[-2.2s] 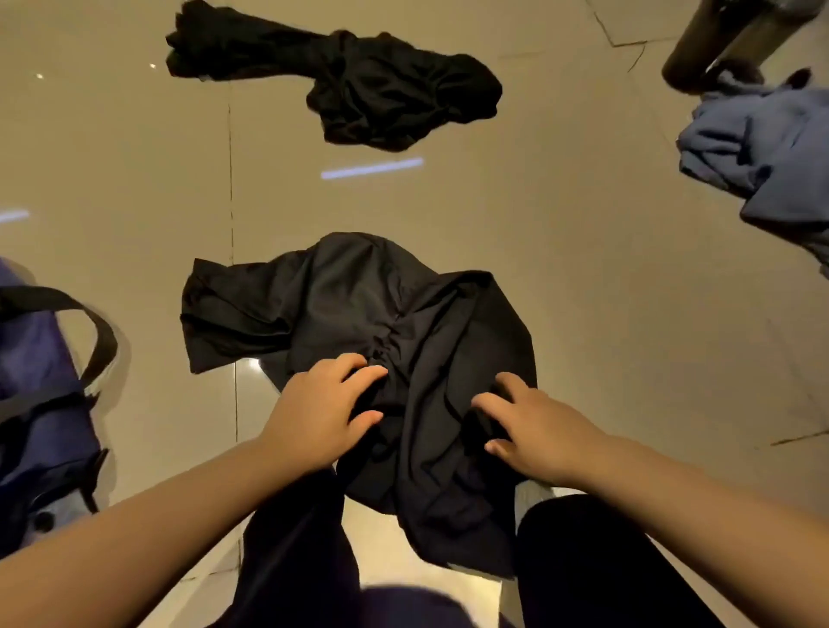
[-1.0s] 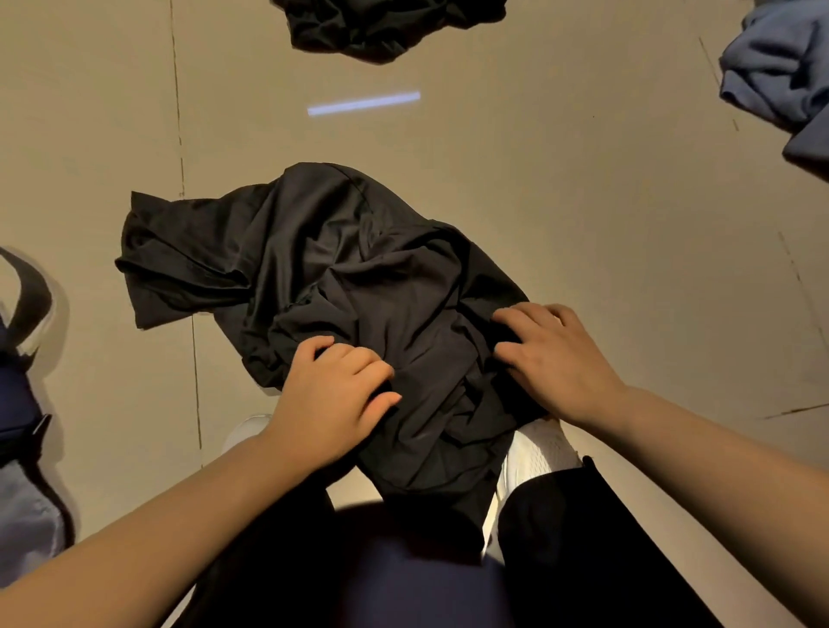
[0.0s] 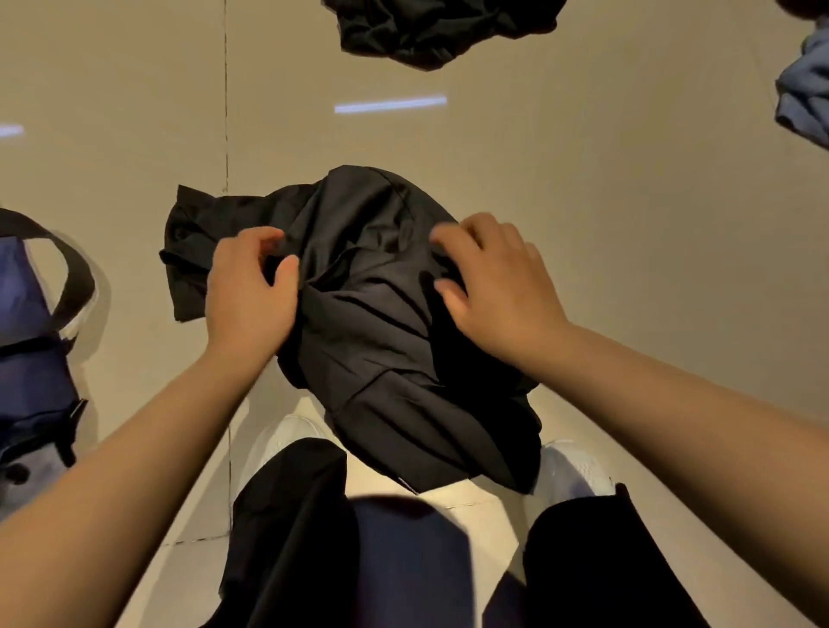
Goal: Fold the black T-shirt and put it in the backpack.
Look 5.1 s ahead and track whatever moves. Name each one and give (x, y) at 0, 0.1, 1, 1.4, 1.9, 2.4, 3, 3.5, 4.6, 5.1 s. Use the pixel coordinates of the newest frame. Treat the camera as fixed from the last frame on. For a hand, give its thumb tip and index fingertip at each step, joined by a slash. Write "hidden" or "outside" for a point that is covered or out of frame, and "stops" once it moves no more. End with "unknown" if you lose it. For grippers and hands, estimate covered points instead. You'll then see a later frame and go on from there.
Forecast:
black athletic shorts: (382, 311) (382, 311) (390, 301) (379, 302) (380, 312) (379, 311) (382, 318) (387, 311) (390, 322) (369, 326)
left hand: (291, 254)/(280, 236) (336, 283)/(327, 258) (403, 263)/(380, 246) (322, 243)/(308, 217) (353, 361)/(367, 351) (390, 298)/(402, 291) (443, 239)/(435, 243) (432, 214)/(424, 188) (429, 301)/(398, 230) (398, 354)/(373, 235)
right hand: (438, 277)/(437, 235) (445, 328)/(447, 283) (427, 174)/(415, 180) (475, 263)/(461, 238) (459, 264)/(452, 270) (488, 265)/(478, 247) (563, 385)/(523, 336) (477, 260)/(465, 220) (456, 263)/(414, 238) (419, 229)/(416, 233)

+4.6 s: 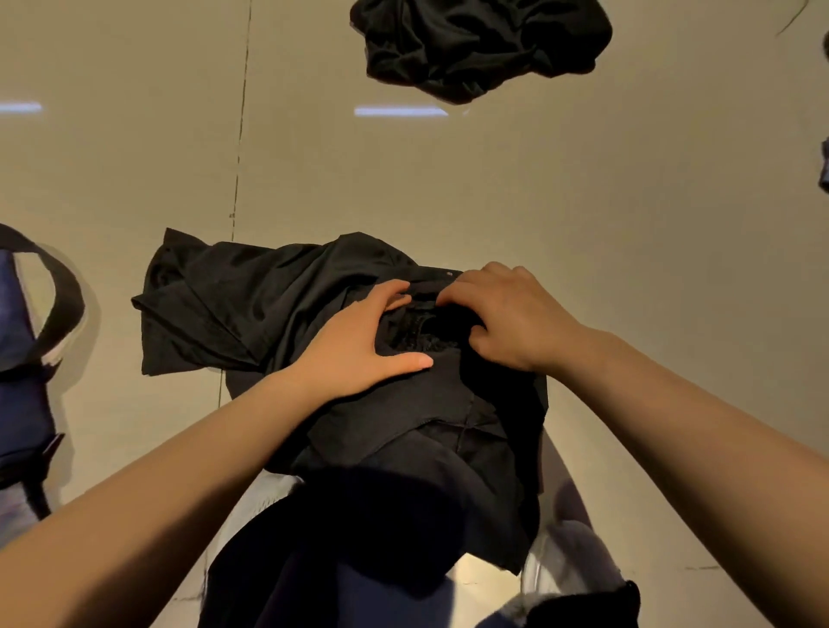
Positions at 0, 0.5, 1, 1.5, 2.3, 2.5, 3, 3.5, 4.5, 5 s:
black athletic shorts: (395, 382) (371, 388) hidden hidden hidden hidden hidden hidden hidden hidden
left hand: (440, 369)/(412, 280) (401, 418)/(384, 285) (249, 381)/(263, 197) unknown
right hand: (471, 322)/(428, 290) (435, 291)/(431, 290) unknown

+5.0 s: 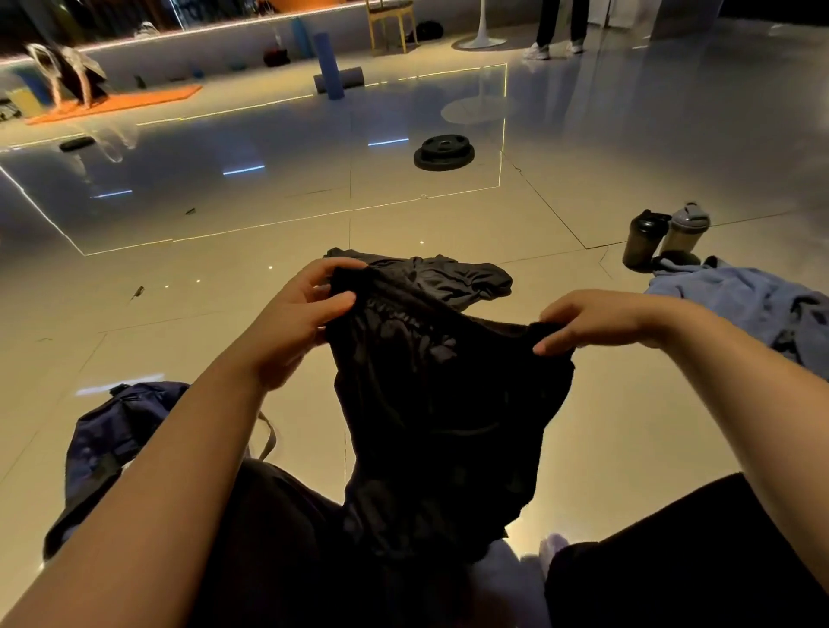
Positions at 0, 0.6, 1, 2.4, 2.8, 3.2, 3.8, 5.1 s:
black athletic shorts: (440, 414) (488, 401) (478, 425) (485, 430) (469, 395) (453, 403) (459, 326) (503, 596)
left hand: (357, 296)/(369, 269) (364, 354)/(373, 328) (383, 348)/(378, 336) (349, 331)/(336, 327) (364, 340)/(360, 321) (373, 349)/(361, 343) (344, 258)/(338, 220) (362, 509)/(370, 501)
right hand: (533, 351)/(541, 357) (569, 338)/(550, 325) (569, 317)/(548, 306) (579, 365)/(599, 348) (585, 313)/(569, 302) (560, 323)/(567, 314) (591, 223)/(578, 210) (667, 488)/(674, 466)

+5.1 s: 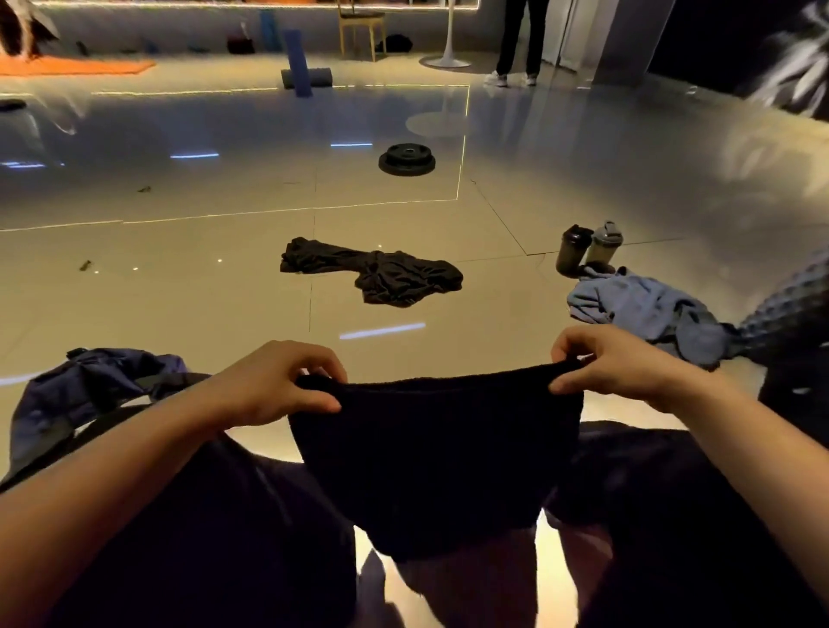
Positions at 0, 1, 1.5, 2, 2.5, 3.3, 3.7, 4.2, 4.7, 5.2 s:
black athletic shorts: (440, 460) (435, 418) (430, 423) (432, 397) (438, 378) (436, 379) (437, 375) (434, 375) (436, 378) (428, 372)
left hand: (340, 405)/(348, 395) (372, 356)/(376, 339) (367, 404)/(370, 381) (370, 433)/(383, 425) (396, 419)/(397, 418) (406, 413)/(415, 414) (362, 384)/(366, 377) (378, 348)/(377, 351) (388, 420)/(384, 407) (333, 382)/(334, 376)
right hand: (553, 391)/(557, 375) (456, 335)/(469, 332) (465, 405)/(464, 374) (480, 429)/(460, 408) (431, 436)/(425, 433) (474, 443)/(463, 435) (514, 430)/(512, 420) (431, 369)/(431, 371) (461, 410)/(456, 406) (458, 364)/(459, 365)

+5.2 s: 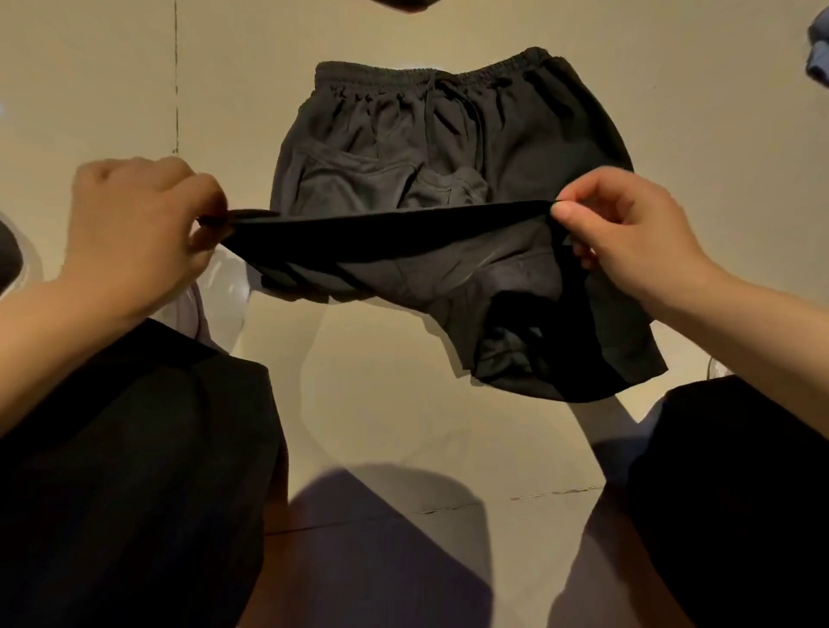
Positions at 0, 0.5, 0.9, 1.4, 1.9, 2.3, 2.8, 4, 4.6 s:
black athletic shorts: (460, 220) (463, 222) (457, 220) (462, 218) (474, 210) (469, 217) (471, 209) (461, 203) (485, 208)
left hand: (212, 224)/(210, 208) (271, 239)/(279, 187) (451, 295)/(473, 302) (470, 290)/(461, 301) (409, 264)/(430, 279) (509, 337)/(518, 346) (491, 337)/(513, 342) (392, 276)/(426, 269) (510, 311)/(496, 309)
right hand: (549, 204)/(554, 211) (525, 191)/(501, 128) (675, 331)/(633, 295) (672, 267)/(681, 247) (721, 262)/(715, 225) (636, 373)/(648, 330) (674, 251)/(676, 247) (614, 266)/(654, 260) (718, 252)/(728, 246)

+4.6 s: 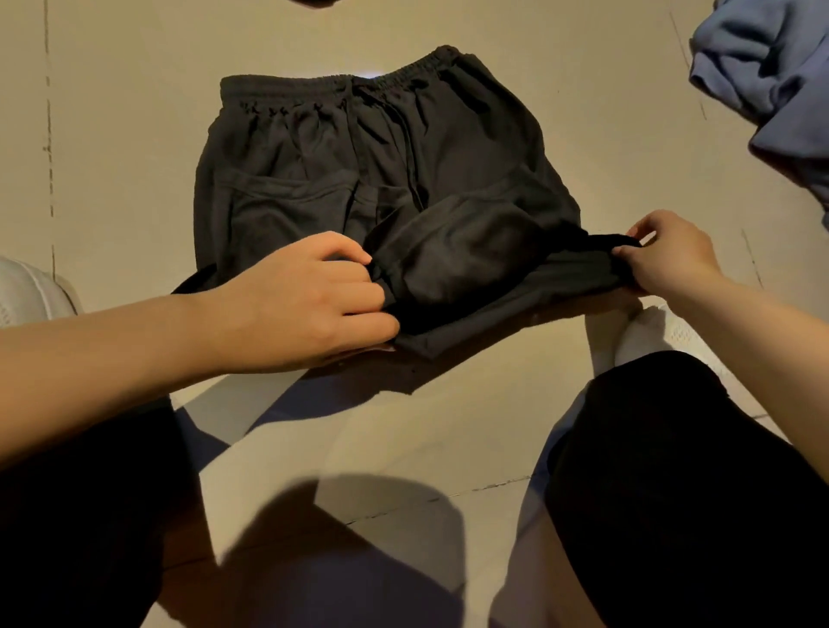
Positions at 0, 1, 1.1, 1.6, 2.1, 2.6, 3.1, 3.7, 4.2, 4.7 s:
black athletic shorts: (389, 207) (337, 189) (345, 187) (346, 197) (341, 191) (337, 216) (335, 216) (334, 218) (351, 223) (356, 224)
left hand: (398, 311)/(394, 309) (309, 283)/(301, 279) (327, 311)/(310, 304) (306, 303)/(310, 237) (374, 263)/(349, 231) (343, 388)/(337, 381) (314, 382)/(332, 362) (348, 381)/(339, 384) (363, 396)/(376, 383) (327, 333)/(341, 266)
right hand: (615, 245)/(623, 240) (560, 240)/(552, 236) (588, 238)/(573, 232) (564, 273)/(556, 256) (536, 250)/(534, 202) (551, 378)/(525, 357) (524, 343)/(518, 329) (570, 274)/(561, 268) (571, 294)/(579, 285) (546, 339)/(545, 313)

